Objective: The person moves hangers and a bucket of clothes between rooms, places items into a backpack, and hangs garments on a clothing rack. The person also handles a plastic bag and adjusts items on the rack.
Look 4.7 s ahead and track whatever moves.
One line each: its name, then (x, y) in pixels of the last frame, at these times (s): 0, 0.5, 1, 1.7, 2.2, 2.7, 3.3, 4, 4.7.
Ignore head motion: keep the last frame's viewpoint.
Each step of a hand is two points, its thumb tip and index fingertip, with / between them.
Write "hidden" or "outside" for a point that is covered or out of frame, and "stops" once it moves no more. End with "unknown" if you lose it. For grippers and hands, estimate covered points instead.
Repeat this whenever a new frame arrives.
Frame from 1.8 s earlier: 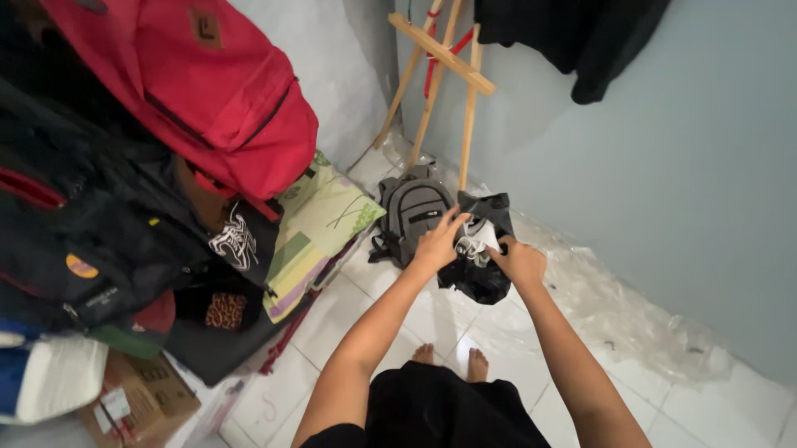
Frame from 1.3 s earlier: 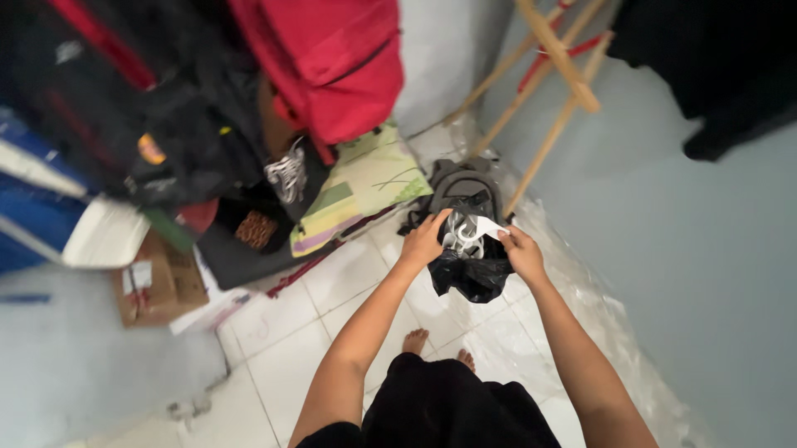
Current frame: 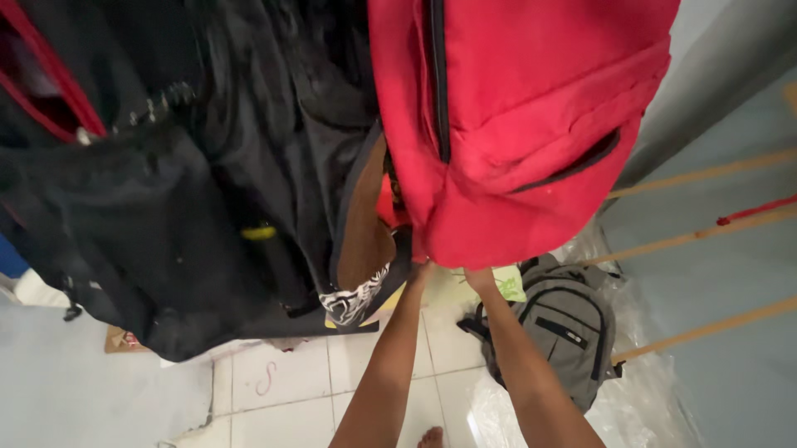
small white bag hanger: hidden (491, 271) (543, 366) hidden hidden outside hidden hidden hidden
left hand: (429, 223)/(439, 207) (485, 273)/(474, 251) (528, 410)/(510, 363) unknown
right hand: (454, 245)/(458, 226) (501, 276)/(493, 277) (600, 399)/(567, 345) unknown

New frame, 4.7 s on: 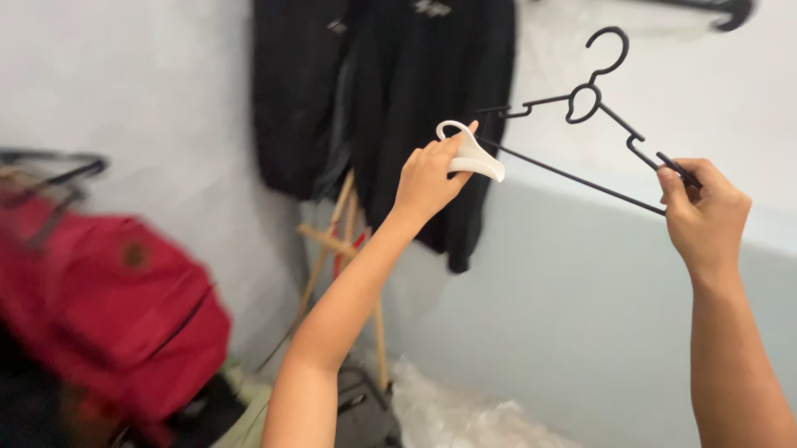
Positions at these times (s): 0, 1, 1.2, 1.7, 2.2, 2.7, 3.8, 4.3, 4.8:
small white bag hanger: (473, 156) outside outside (586, 8) (425, 114) outside outside outside outside
black clothes hanger: (580, 128) outside outside outside hidden hidden hidden hidden hidden
left hand: (472, 171)/(471, 127) (577, 3)/outside outside (575, 14)/outside (412, 123)/(418, 72) outside outside outside outside
right hand: (665, 170)/(666, 174) outside outside outside (459, 83)/(471, 47) (55, 367)/(33, 312) outside outside outside

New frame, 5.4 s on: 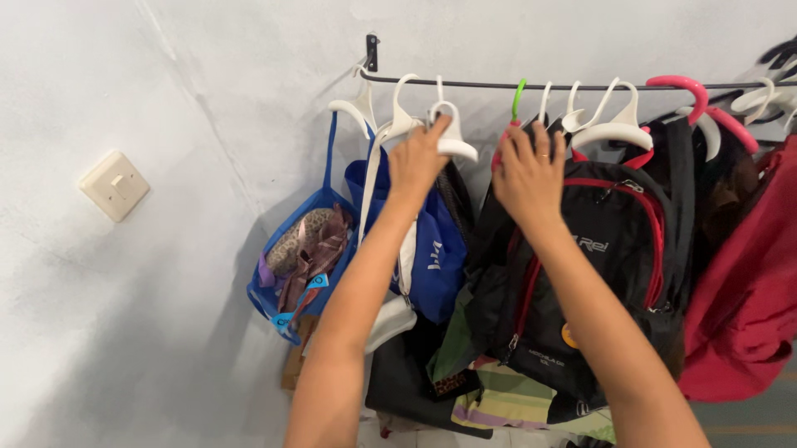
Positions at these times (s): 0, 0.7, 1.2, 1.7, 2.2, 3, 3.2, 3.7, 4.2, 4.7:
small white bag hanger: (453, 141) (447, 153) (452, 153) (455, 155) (473, 202) (458, 231) (472, 241) (491, 237) (441, 244) (434, 241)
black backpack with red trim on a white hanger: (592, 280) (592, 280) (592, 280) (592, 280) (592, 280) (646, 276) (621, 263) stops
green and pink hanger with olive bags: (512, 128) (500, 122) (479, 128) (488, 137) (488, 137) (488, 137) (488, 137) (494, 143) (482, 144) (474, 144)
black shoulder bag on a white hanger: (538, 134) (540, 135) (532, 135) (529, 127) (523, 156) (554, 167) (539, 166) stops
studded-strap bag on a white hanger: (442, 162) (434, 137) (432, 134) (430, 134) (437, 143) stops
left hand: (451, 151)/(446, 117) (448, 161)/(441, 124) (450, 157)/(444, 120) (453, 162)/(448, 122) (462, 196)/(470, 173) (446, 234)/(448, 223) (461, 246)/(460, 234) (493, 247)/(491, 236) (444, 254)/(437, 240) (435, 253)/(432, 239)
right hand: (502, 167)/(507, 141) (497, 129)/(507, 135) (472, 145)/(486, 137) (483, 155)/(499, 135) (493, 224)/(493, 213) (525, 257)/(542, 250) (489, 258)/(491, 245) (509, 298)/(511, 277) (469, 267)/(497, 238) (464, 278)/(468, 289)

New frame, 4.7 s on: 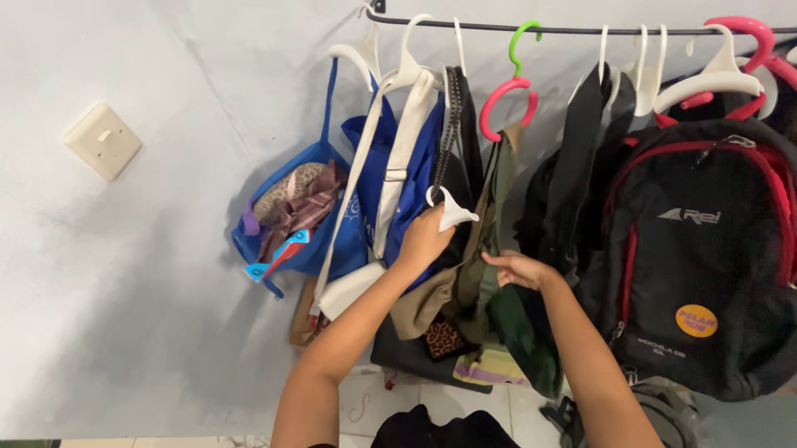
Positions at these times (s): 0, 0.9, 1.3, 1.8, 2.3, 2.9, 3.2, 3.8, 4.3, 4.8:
small white bag hanger: (453, 213) (477, 215) (477, 190) (467, 151) (432, 139) (441, 119) (451, 117) (538, 173) (670, 165) (656, 153)
green and pink hanger with olive bags: (509, 106) (519, 106) (512, 103) (512, 103) (504, 96) (528, 61) stops
black shoulder bag on a white hanger: (583, 131) (583, 131) (583, 131) (589, 108) (522, 129) (524, 112) stops
black shoulder bag on a white hanger: (620, 115) (620, 115) (620, 115) (620, 115) (620, 115) (620, 115) (620, 115) (620, 115) (616, 98) (557, 120)
left hand: (454, 225)/(452, 210) (481, 228)/(481, 218) (488, 205)/(491, 206) (478, 162)/(461, 147) (446, 147)/(427, 137) (436, 123)/(450, 127) (443, 116)/(458, 107) (517, 192)/(527, 170) (628, 110)/(610, 84) (573, 86)/(557, 67)
right hand: (483, 253)/(487, 264) (483, 273)/(506, 229) (555, 184)/(565, 168) (555, 105)/(628, 62) (508, 106)/(546, 68) (603, 127)/(603, 127) (593, 126)/(593, 124) (608, 145)/(562, 144) (691, 152)/(667, 146) (637, 158)/(651, 139)

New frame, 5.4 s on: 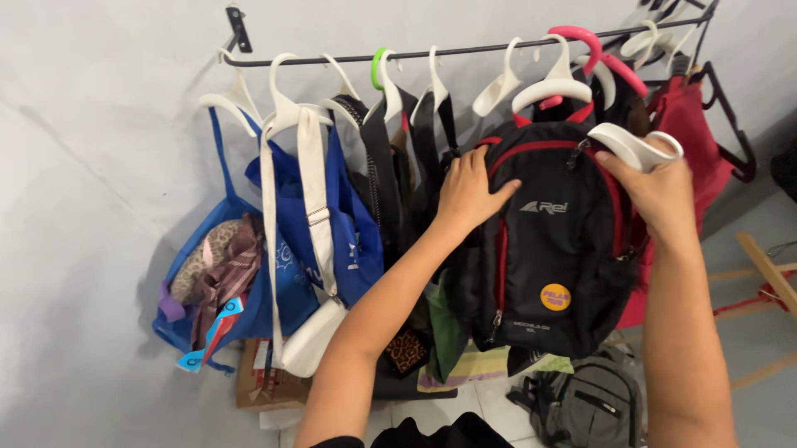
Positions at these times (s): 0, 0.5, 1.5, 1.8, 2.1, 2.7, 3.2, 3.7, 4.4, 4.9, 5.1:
small white bag hanger: (633, 147) (627, 130) (504, 158) (531, 144) (494, 170) (519, 171) (617, 134) (734, 28) (652, 79) (787, 320) outside
black backpack with red trim on a white hanger: (550, 243) (567, 227) (502, 230) (518, 218) (484, 228) (465, 233) (465, 209) stops
pink hook hanger: (585, 46) (585, 46) (585, 46) (585, 46) (585, 46) (585, 46) (585, 46) (589, 58) (614, 52) (726, 265) (785, 355)
black tote bag with white print: (529, 356) (529, 356) (529, 356) (529, 356) (529, 356) (529, 356) (529, 356) (634, 261) (642, 287) (685, 408) outside
dark bag with leopard print: hidden hidden hidden hidden hidden hidden hidden hidden hidden (580, 277) (621, 347)
black bag with round pins: hidden hidden hidden hidden hidden hidden (528, 262) (541, 238) (556, 248) (590, 375) outside
black shoulder bag on a white hanger: (432, 131) (432, 131) (417, 138) (415, 139) (425, 137) stops
left hand: (517, 181)/(484, 143) (494, 163)/(496, 151) (431, 234)/(424, 214) (458, 258)/(430, 220) (452, 214)/(435, 203) (469, 187)/(465, 171) (560, 154)/(533, 120) (548, 94)/(547, 92) (586, 103)/(578, 98) (687, 295)/(689, 292) (762, 410)/(764, 363)
right hand: (598, 156)/(619, 156) (623, 143)/(640, 144) (534, 163)/(533, 149) (561, 145)/(557, 138) (494, 178)/(507, 163) (496, 184)/(498, 167) (597, 138)/(615, 150) (686, 34)/(719, 15) (644, 85)/(653, 87) (751, 304)/(758, 299) outside

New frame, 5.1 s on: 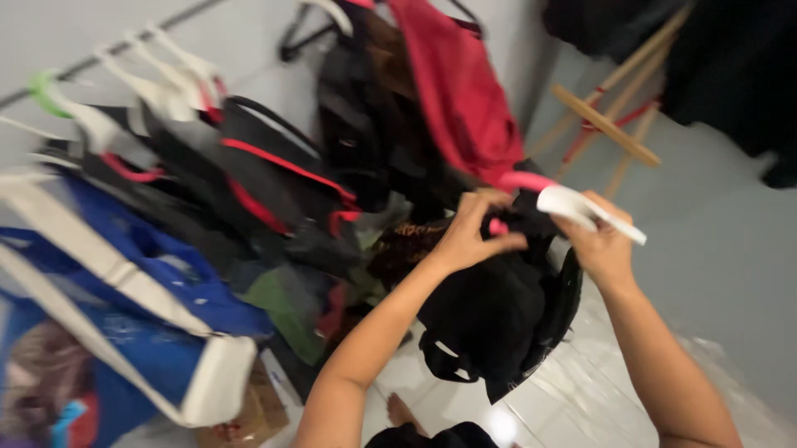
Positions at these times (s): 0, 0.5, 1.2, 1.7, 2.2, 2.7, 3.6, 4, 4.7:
small white bag hanger: (580, 209) (669, 322) (672, 358) (691, 388) (737, 429) (759, 444) outside outside outside
pink hook hanger: (523, 187) (654, 304) (662, 345) (659, 374) (725, 406) (774, 398) outside outside outside
black tote bag with white print: (542, 317) (691, 364) (682, 361) (657, 371) (735, 397) (778, 444) outside outside outside
dark bag with leopard print: (411, 246) (572, 338) (587, 339) (585, 341) (647, 368) (685, 393) outside outside outside
black bag with round pins: (479, 317) (622, 377) hidden hidden hidden hidden (787, 430) outside outside
left hand: (518, 240)/(507, 202) (645, 336)/(642, 308) (658, 389)/(653, 363) (645, 380)/(639, 370) (703, 400)/(705, 383) outside outside outside outside
right hand: (552, 211)/(556, 204) (675, 319)/(679, 302) (689, 352)/(685, 337) (686, 384)/(684, 366) (757, 431)/(746, 408) (770, 442)/(765, 432) outside outside outside

